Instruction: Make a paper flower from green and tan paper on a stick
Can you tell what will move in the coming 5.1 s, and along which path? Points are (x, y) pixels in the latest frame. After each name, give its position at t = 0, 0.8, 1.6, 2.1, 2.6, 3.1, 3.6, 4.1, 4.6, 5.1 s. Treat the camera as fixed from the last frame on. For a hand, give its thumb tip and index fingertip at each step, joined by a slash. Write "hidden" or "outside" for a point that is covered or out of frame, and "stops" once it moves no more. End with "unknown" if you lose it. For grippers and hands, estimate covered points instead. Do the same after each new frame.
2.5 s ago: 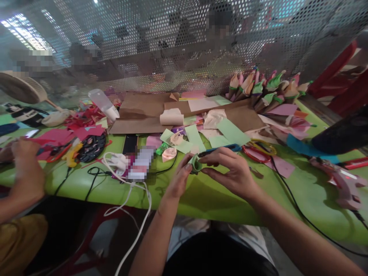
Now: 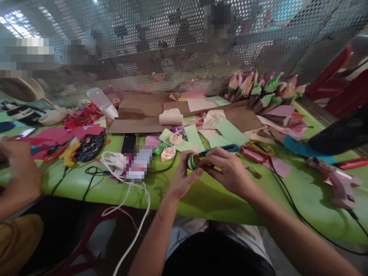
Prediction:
rolled green paper piece: (192, 162) (201, 169) (208, 172) (209, 176) (205, 170) (198, 164) (191, 159) (202, 165) (221, 158) (225, 172)
brown paper cone: (196, 159) (195, 164) (199, 167) (200, 169) (197, 167) (190, 163) (193, 158) (193, 162) (193, 161) (189, 157)
left hand: (202, 168)/(196, 157) (208, 175)/(202, 159) (212, 180)/(205, 162) (214, 184)/(206, 159) (208, 179)/(202, 161) (197, 169)/(195, 160) (189, 164)/(187, 156) (204, 173)/(196, 156) (205, 170)/(193, 154) (199, 162)/(191, 151)
right hand: (202, 165)/(197, 168) (208, 164)/(203, 164) (213, 162)/(203, 167) (208, 163)/(204, 168) (213, 163)/(208, 165) (197, 159)/(198, 159) (204, 161)/(206, 161) (211, 166)/(202, 160) (226, 154)/(225, 151) (236, 172)/(232, 167)

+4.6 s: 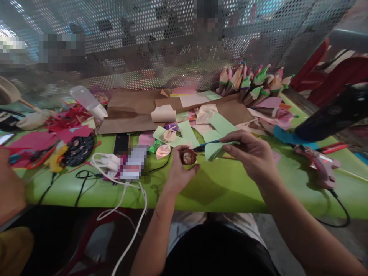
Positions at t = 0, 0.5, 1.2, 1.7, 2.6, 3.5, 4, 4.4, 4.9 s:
rolled green paper piece: (214, 151) (220, 165) (243, 186) (199, 160) stops
brown paper cone: (188, 157) (184, 153) (185, 152) (180, 152) (182, 153) (189, 156) stops
pink hot glue gun: (321, 166) (321, 166) (321, 166) (321, 166) (321, 166) (235, 154) (224, 157) stops
left hand: (200, 165)/(188, 151) (194, 157)/(186, 147) (198, 157)/(189, 150) (193, 155)/(185, 149) (197, 158)/(188, 152) (201, 162)/(192, 155) stops
right hand: (220, 147)/(219, 144) (230, 164)/(226, 160) (249, 194)/(237, 175) (216, 167)/(207, 149) (340, 165)/outside (227, 169)/(226, 168) (216, 168)/(220, 169) (215, 167)/(223, 169) (216, 166)/(226, 169)

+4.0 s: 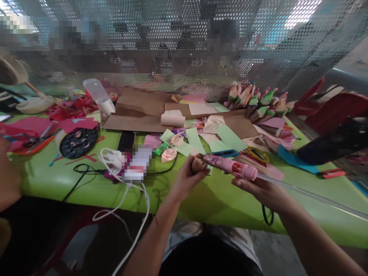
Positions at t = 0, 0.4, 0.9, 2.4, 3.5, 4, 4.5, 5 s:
left hand: (212, 171)/(203, 161) (212, 171)/(203, 161) (212, 171)/(202, 161) (204, 168)/(197, 162) (210, 170)/(201, 160) (205, 168)/(197, 162) (203, 167)/(196, 163) (209, 169)/(200, 160)
right hand: (229, 178)/(230, 180) (227, 177)/(233, 180) (228, 176)/(237, 181) (229, 178)/(238, 182) (224, 178)/(234, 182) (226, 178)/(237, 182) (228, 178)/(237, 181) (223, 177)/(233, 181)

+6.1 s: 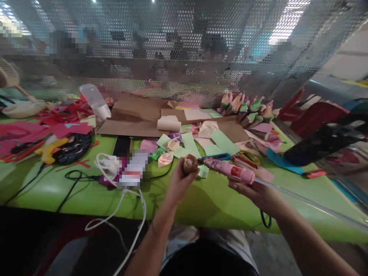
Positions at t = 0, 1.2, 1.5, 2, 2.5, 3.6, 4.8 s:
rolled green paper piece: (203, 172) (203, 172) (203, 172) (200, 162) (202, 160) (198, 159) (207, 160)
brown paper cone: (190, 164) (183, 162) (179, 161) (186, 165) hidden (185, 164) (186, 163)
pink hot glue gun: (232, 171) (312, 192) stops
left hand: (200, 170)/(192, 165) (197, 166)/(188, 161) (193, 164)/(185, 163) (201, 170)/(194, 161) unknown
right hand: (226, 181)/(233, 184) (237, 178)/(230, 175) (205, 170)/(201, 171) (198, 164)/(198, 162) (205, 165)/(200, 157) (201, 167)/(203, 168) (201, 171)/(204, 164)

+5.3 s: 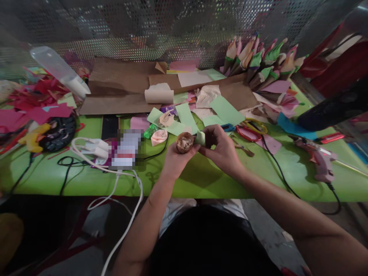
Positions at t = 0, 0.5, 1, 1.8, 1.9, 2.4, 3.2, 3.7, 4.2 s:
rolled green paper piece: (200, 138) (199, 136) (201, 135) (210, 127) (209, 129) (206, 133) (203, 139) (197, 141) (191, 144)
brown paper cone: (185, 143) (177, 140) (181, 143) (187, 140) stops
left hand: (201, 147)/(195, 141) (195, 141)/(190, 139) (200, 145)/(194, 139) (195, 145)/(188, 139) (197, 145)/(190, 139) (198, 149)/(195, 143) (198, 148)/(190, 134) (199, 146)/(190, 137) (198, 145)/(192, 137)
right hand: (196, 147)/(202, 138) (196, 146)/(202, 138) (196, 145)/(198, 136) (203, 140)/(212, 138) (203, 140)/(211, 139) (204, 141)/(212, 145) (200, 143)/(206, 152) (197, 145)/(201, 152) (193, 152)/(192, 154)

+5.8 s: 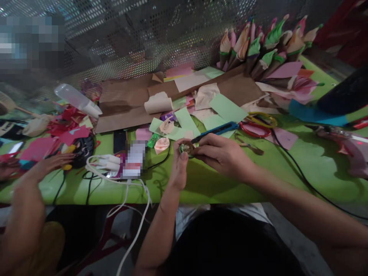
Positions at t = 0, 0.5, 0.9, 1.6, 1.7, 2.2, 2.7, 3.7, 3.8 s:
rolled green paper piece: (183, 149) (185, 149) (183, 149) (186, 150) (186, 150) (184, 150) (184, 150) (192, 153) (192, 156)
right hand: (197, 155)/(192, 157) (200, 152)/(192, 153) (198, 155)/(191, 155) (201, 151)/(192, 152) (200, 151)/(191, 152) (198, 155)/(192, 155) (199, 154)/(193, 155) (198, 153)/(196, 153) (198, 153)/(199, 151)

